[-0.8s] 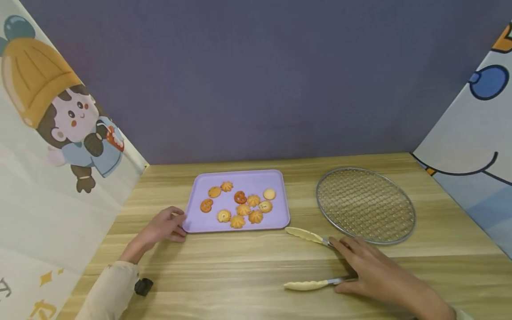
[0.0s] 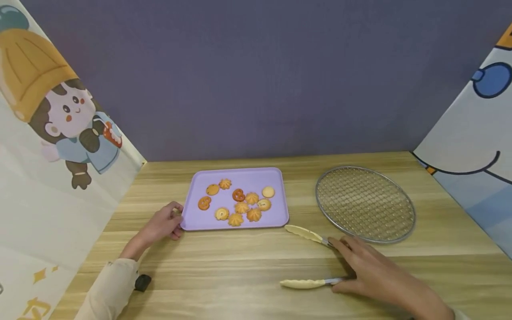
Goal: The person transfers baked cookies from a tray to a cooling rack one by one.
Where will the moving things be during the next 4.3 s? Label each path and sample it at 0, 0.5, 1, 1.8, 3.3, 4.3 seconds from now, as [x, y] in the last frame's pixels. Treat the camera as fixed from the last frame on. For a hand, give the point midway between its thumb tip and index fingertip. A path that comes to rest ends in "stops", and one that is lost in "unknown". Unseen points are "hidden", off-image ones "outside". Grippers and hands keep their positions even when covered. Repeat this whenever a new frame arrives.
metal tongs with yellow tips: [334, 263] [329, 246] [326, 219] [304, 211] [321, 212] [351, 204]
round pale cookie with dark specks: [264, 204] [264, 204] [264, 204] [264, 204] [277, 205] [310, 192]
right hand: [333, 264] [329, 247] [326, 222] [303, 214] [321, 215] [353, 210]

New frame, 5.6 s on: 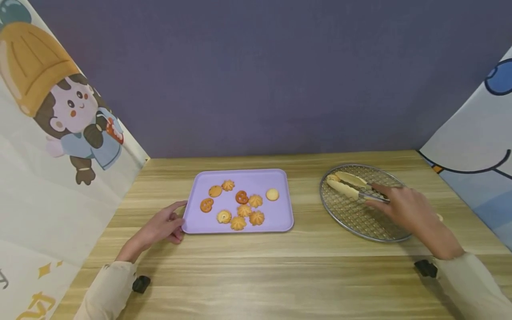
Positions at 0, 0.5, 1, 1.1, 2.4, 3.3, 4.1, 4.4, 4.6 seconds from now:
metal tongs with yellow tips: [370, 193] [371, 194] [370, 194] [370, 195] [324, 208] [311, 201] [306, 203] stops
right hand: [373, 196] [374, 198] [375, 198] [374, 199] [326, 212] [312, 206] [306, 207] stops

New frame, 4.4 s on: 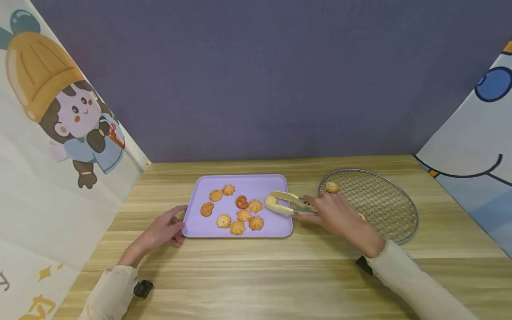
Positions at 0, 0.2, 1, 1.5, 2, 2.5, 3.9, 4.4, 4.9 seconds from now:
metal tongs with yellow tips: [305, 207] [306, 208] [320, 210] [336, 213] [351, 215] [361, 211] [370, 216] stops
plain round pale cookie: [271, 201] [272, 201] [281, 201] [296, 201] [309, 200] [321, 194] [332, 199] stops
right hand: [305, 211] [306, 211] [320, 214] [338, 217] [352, 220] [362, 216] [371, 220] stops

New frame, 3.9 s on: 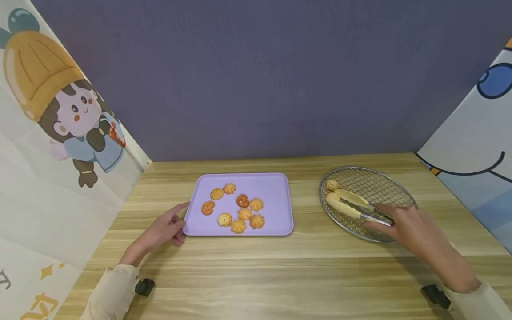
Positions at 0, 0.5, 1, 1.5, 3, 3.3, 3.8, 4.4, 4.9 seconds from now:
metal tongs with yellow tips: [371, 214] [371, 214] [371, 212] [361, 215] [309, 218] [302, 216] [298, 221] [299, 221] [309, 222]
golden flower-shaped cookie: [257, 221] [257, 221] [257, 221] [257, 221] [257, 221] [257, 221] [257, 221] [259, 217] [267, 216]
right hand: [373, 219] [373, 220] [373, 218] [363, 219] [309, 221] [303, 220] [299, 228] [301, 229] [311, 228]

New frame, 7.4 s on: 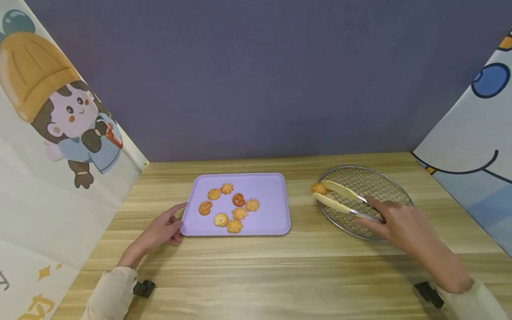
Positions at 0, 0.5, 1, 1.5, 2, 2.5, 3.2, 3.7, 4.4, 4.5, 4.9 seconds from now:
metal tongs with yellow tips: [362, 206] [376, 201] [384, 203] [386, 205] [387, 204] [381, 202] [344, 214] [310, 216] [285, 207] stops
golden flower-shaped cookie: [318, 189] [334, 180] [347, 183] [351, 185] stops
right hand: [364, 212] [379, 207] [389, 208] [391, 209] [393, 208] [386, 205] [346, 216] [310, 217] [283, 209] stops

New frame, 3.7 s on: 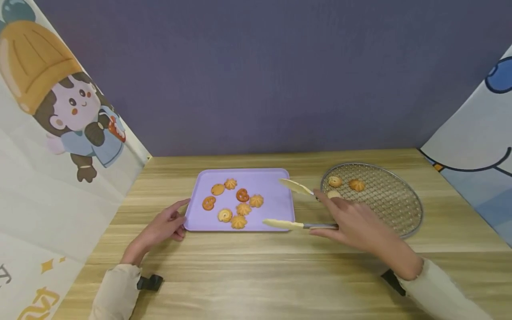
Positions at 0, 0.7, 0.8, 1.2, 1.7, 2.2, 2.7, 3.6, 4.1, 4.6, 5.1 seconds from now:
metal tongs with yellow tips: [316, 212] [290, 203] [290, 202] [294, 203] [292, 203] [295, 204] [306, 209] [334, 217] [351, 219] [369, 216] [381, 193]
golden flower-shaped cookie: [256, 201] [256, 201] [256, 201] [258, 197] [257, 196] [258, 197] [264, 202] [288, 203] [305, 200] [325, 195] [342, 176]
right hand: [317, 214] [288, 205] [288, 204] [290, 206] [291, 205] [293, 206] [306, 213] [333, 221] [353, 223] [372, 220] [385, 196]

